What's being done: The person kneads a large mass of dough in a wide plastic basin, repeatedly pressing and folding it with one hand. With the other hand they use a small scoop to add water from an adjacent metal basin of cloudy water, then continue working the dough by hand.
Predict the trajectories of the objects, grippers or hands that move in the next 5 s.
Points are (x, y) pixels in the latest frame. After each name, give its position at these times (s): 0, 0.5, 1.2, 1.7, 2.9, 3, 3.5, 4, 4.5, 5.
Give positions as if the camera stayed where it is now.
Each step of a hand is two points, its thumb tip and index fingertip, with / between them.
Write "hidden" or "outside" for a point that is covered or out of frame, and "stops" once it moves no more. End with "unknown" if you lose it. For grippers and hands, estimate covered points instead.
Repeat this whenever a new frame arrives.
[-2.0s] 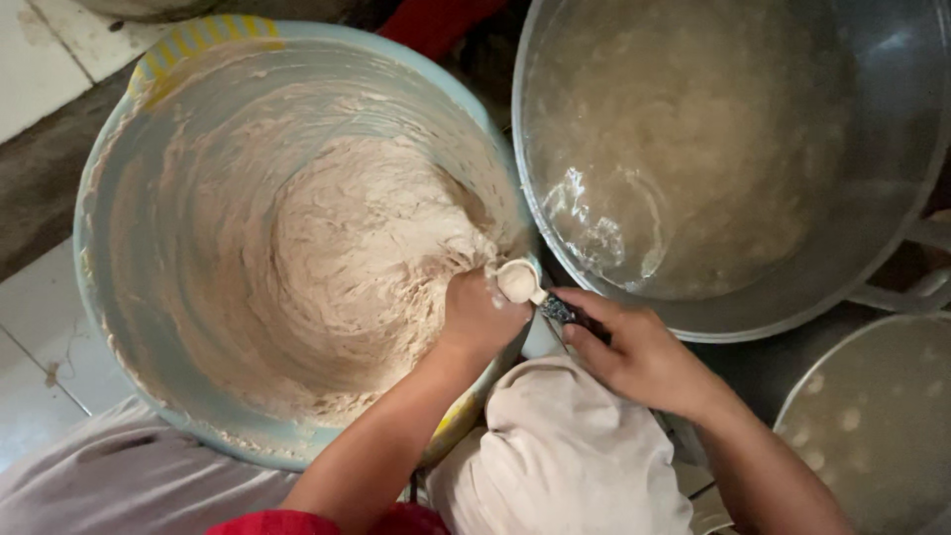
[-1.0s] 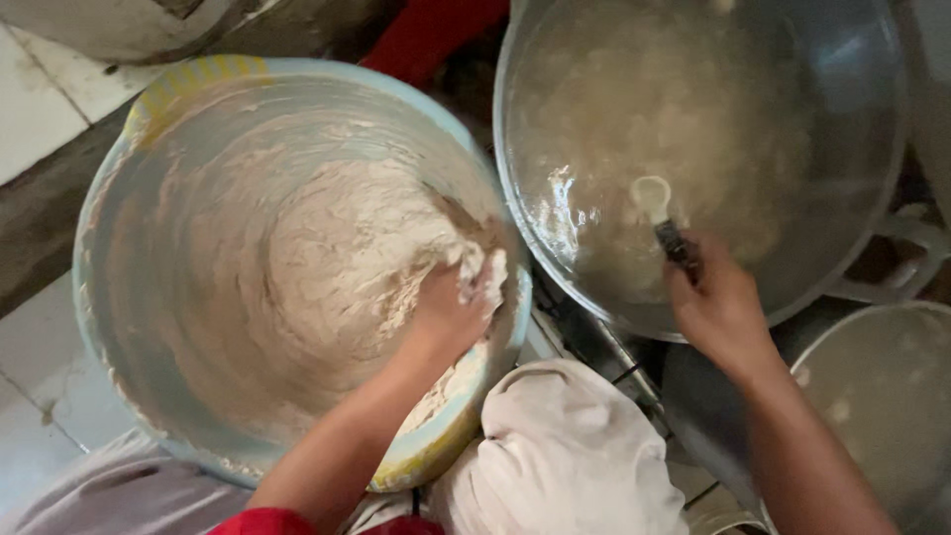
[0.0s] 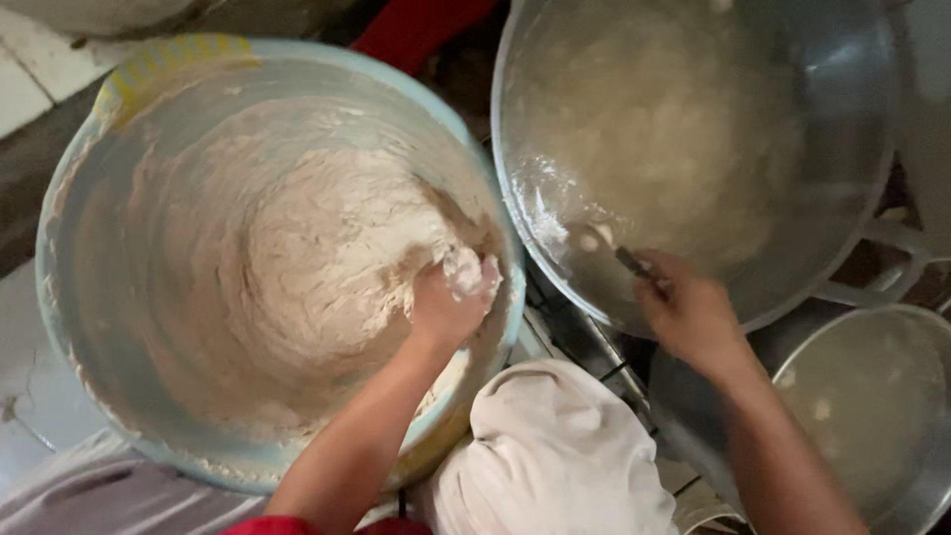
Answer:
small white scoop with dark handle: (624, 257) (537, 297) (646, 208) (524, 292) (389, 395) (502, 288) (527, 282) (572, 212) (529, 284) (531, 242)
large mass of pale dough: (349, 253) (350, 254) (350, 252) (346, 257) (364, 254) (364, 251) (354, 245) (361, 248) (354, 251) (367, 265)
left hand: (493, 264)/(483, 275) (508, 279)/(499, 271) (490, 253)/(477, 263) (502, 277)/(495, 272) (408, 385)/(410, 376) (438, 347)/(442, 333) (496, 279)/(481, 272) (483, 270)/(449, 276) (499, 278)/(482, 273) (382, 261)/(344, 256)
right hand: (638, 283)/(640, 250) (553, 324)/(537, 299) (651, 246)/(657, 220) (551, 326)/(539, 292) (506, 462)/(468, 356) (579, 337)/(543, 280) (554, 316)/(544, 274) (587, 250)/(581, 209) (556, 315)/(550, 278) (560, 267)/(546, 246)

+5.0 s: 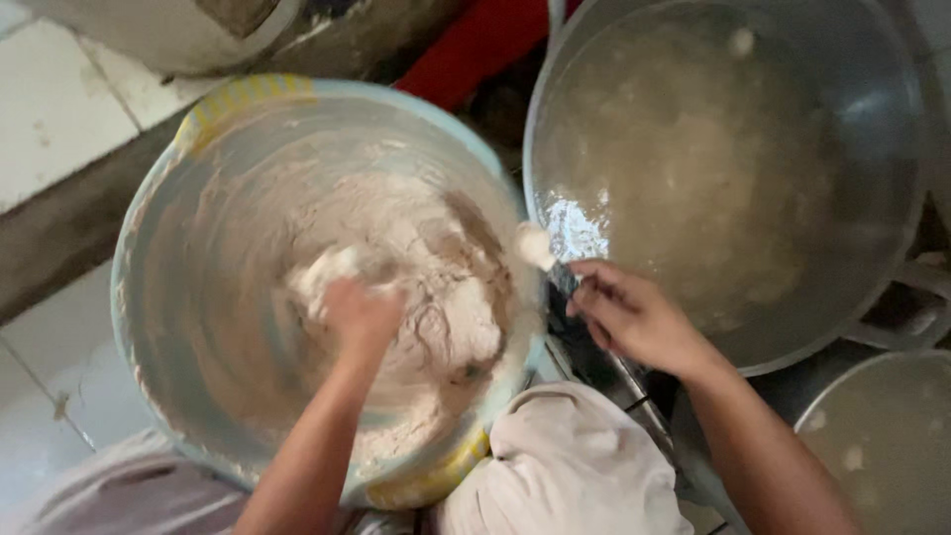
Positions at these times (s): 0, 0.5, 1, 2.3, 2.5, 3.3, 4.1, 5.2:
small white scoop with dark handle: (557, 270) (597, 193) (547, 317) (658, 265) (709, 277) (730, 318) (506, 407) (580, 326)
large mass of pale dough: (398, 285) (389, 269) (384, 271) (398, 284) (395, 279) (386, 271) (384, 281) (391, 271)
left hand: (413, 283)/(377, 276) (499, 298)/(483, 292) (523, 301)/(521, 290) (347, 217)/(323, 229) (295, 187)/(279, 201) (471, 286)/(463, 281) (386, 401)/(377, 394) (525, 316)/(501, 301)
right hand: (586, 296)/(572, 275) (608, 222)/(614, 200) (573, 347)/(563, 311) (671, 300)/(670, 263) (720, 317)/(716, 272) (733, 352)/(746, 312) (645, 469)/(590, 348) (607, 360)/(593, 321)

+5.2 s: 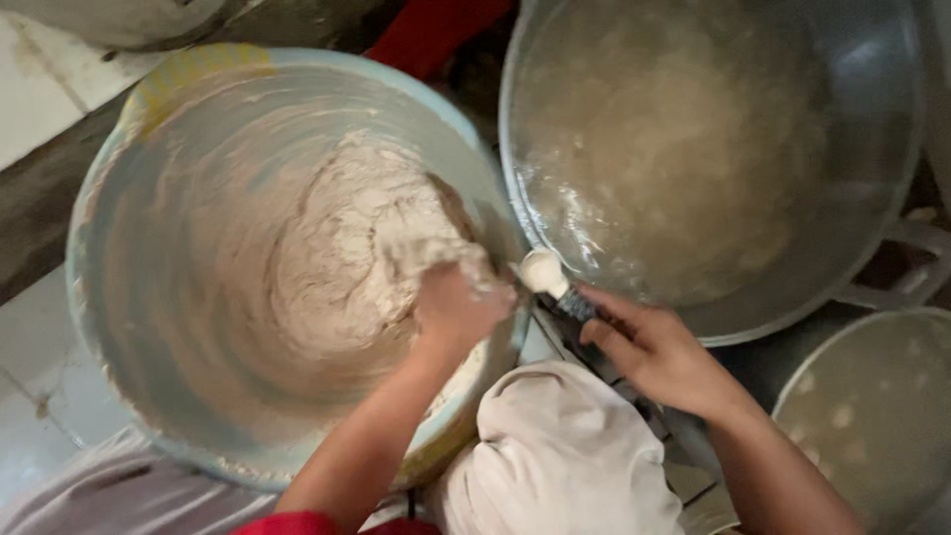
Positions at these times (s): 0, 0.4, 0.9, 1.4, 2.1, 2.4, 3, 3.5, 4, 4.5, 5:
small white scoop with dark handle: (568, 297) (654, 253) (538, 289) (596, 165) (527, 279) (589, 215) (542, 288) (650, 220) (535, 288) (649, 177) (576, 257)
left hand: (513, 290)/(487, 276) (499, 269)/(485, 287) (514, 277)/(494, 261) (486, 260)/(453, 250) (507, 266)/(493, 253) (493, 250)/(456, 246) (517, 273)/(501, 262) (496, 259)/(485, 266) (509, 279)/(500, 259) (429, 170)/(375, 155) (513, 259)/(491, 263)
right hand: (597, 330)/(581, 291) (667, 293)/(674, 259) (564, 319)/(546, 289) (602, 192)/(614, 164) (556, 310)/(539, 285) (606, 247)/(596, 206) (570, 318)/(552, 290) (659, 255)/(658, 220) (558, 319)/(540, 290) (655, 205)/(669, 173) (605, 289)/(597, 259)

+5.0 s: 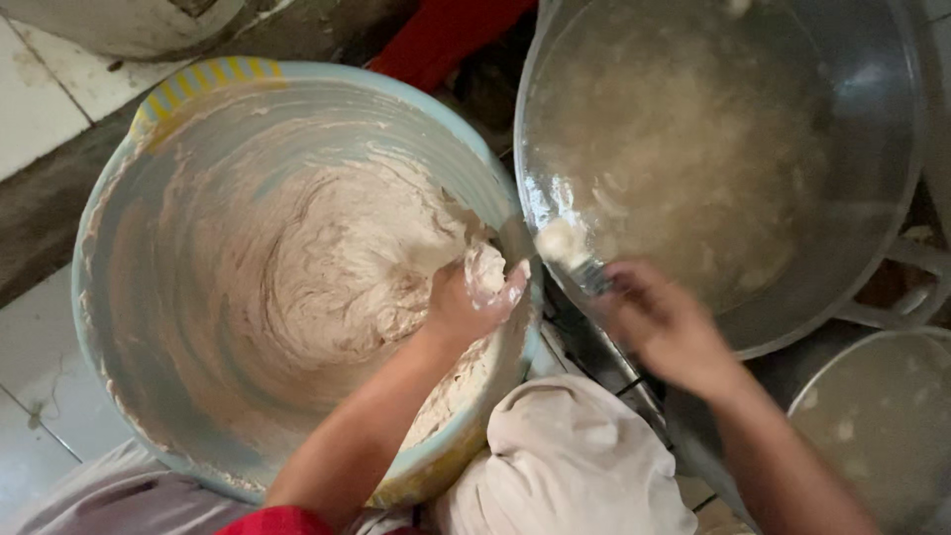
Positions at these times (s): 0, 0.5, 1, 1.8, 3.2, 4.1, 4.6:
small white scoop with dark handle: (584, 270) (546, 291) (707, 210) (652, 250) (597, 230) (604, 212) (643, 199)
large mass of pale dough: (367, 263) (369, 267) (387, 287) (387, 283) (373, 277) (379, 275) (372, 270)
left hand: (520, 272)/(498, 275) (476, 277)/(461, 271) (457, 203)/(448, 167) (348, 385)/(342, 383) (501, 276)/(489, 283) (473, 259)/(437, 260) (513, 264)/(497, 274)
right hand: (613, 303)/(604, 273) (572, 319)/(558, 287) (703, 241)/(713, 209) (655, 279)/(662, 253) (610, 258)/(610, 220) (611, 242)/(604, 214) (647, 241)/(646, 219)

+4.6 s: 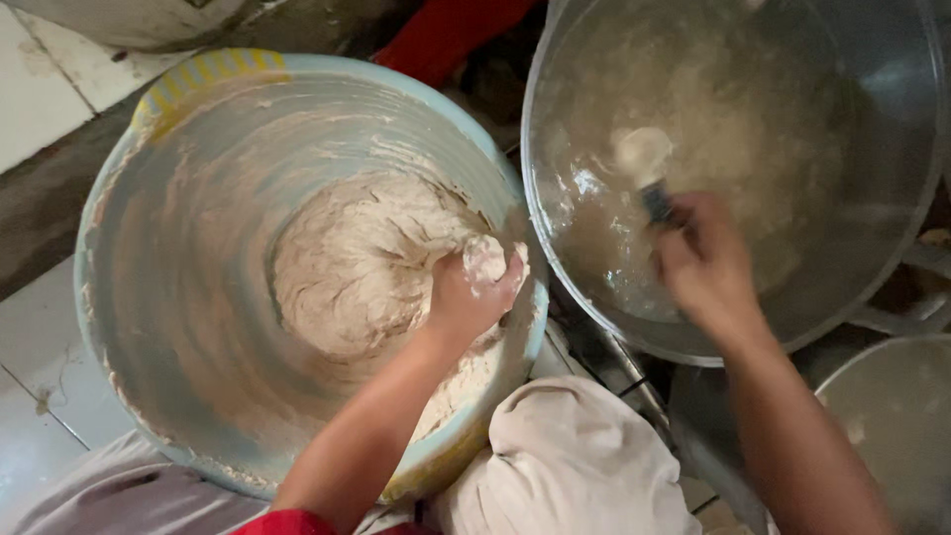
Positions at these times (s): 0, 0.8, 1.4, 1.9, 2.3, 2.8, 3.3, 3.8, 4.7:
small white scoop with dark handle: (654, 196) (640, 220) (552, 300) (647, 203) (592, 283) (567, 310) (646, 282) (573, 311) (551, 306)
left hand: (518, 260)/(502, 270) (507, 260)/(490, 270) (515, 288)/(499, 264) (493, 257)/(455, 257) (540, 277)/(518, 280) (506, 279)/(495, 259) (530, 277)/(511, 292) (525, 282)/(512, 276) (531, 297)/(524, 292)
right hand: (657, 239)/(656, 217) (655, 250)/(656, 214) (575, 331)/(556, 305) (650, 233)/(663, 207) (624, 311)/(616, 284) (591, 343)/(575, 322) (660, 314)/(659, 275) (601, 342)/(582, 303) (567, 335)/(553, 298)

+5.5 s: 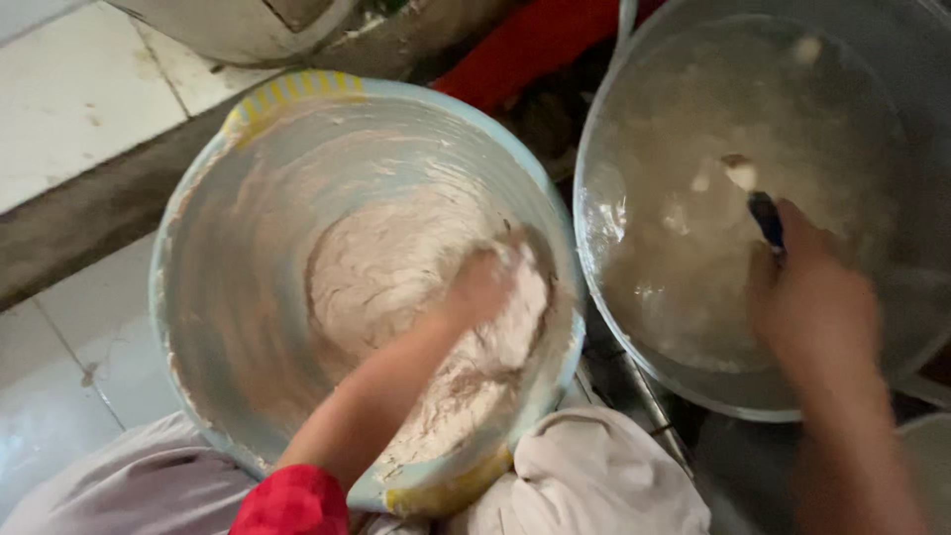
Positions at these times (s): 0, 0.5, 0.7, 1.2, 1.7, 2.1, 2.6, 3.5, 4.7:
small white scoop with dark handle: (758, 202) (560, 296) (645, 220) (742, 290) (590, 348) (679, 328) (591, 350) (738, 266) (626, 344)
left hand: (520, 269)/(531, 226) (337, 269)/(327, 272) (346, 365)/(343, 348) (527, 331)/(523, 322) (559, 332)/(551, 321) (539, 308)/(510, 300) (561, 338)/(550, 327) (550, 305)/(533, 314) (572, 327)/(557, 331)
right hand: (762, 255)/(787, 210) (683, 392)/(655, 298) (743, 335)/(724, 252) (748, 331)/(758, 295) (615, 381)/(606, 341) (697, 367)/(699, 321) (612, 390)/(609, 347) (731, 305)/(750, 280) (647, 376)/(645, 335)

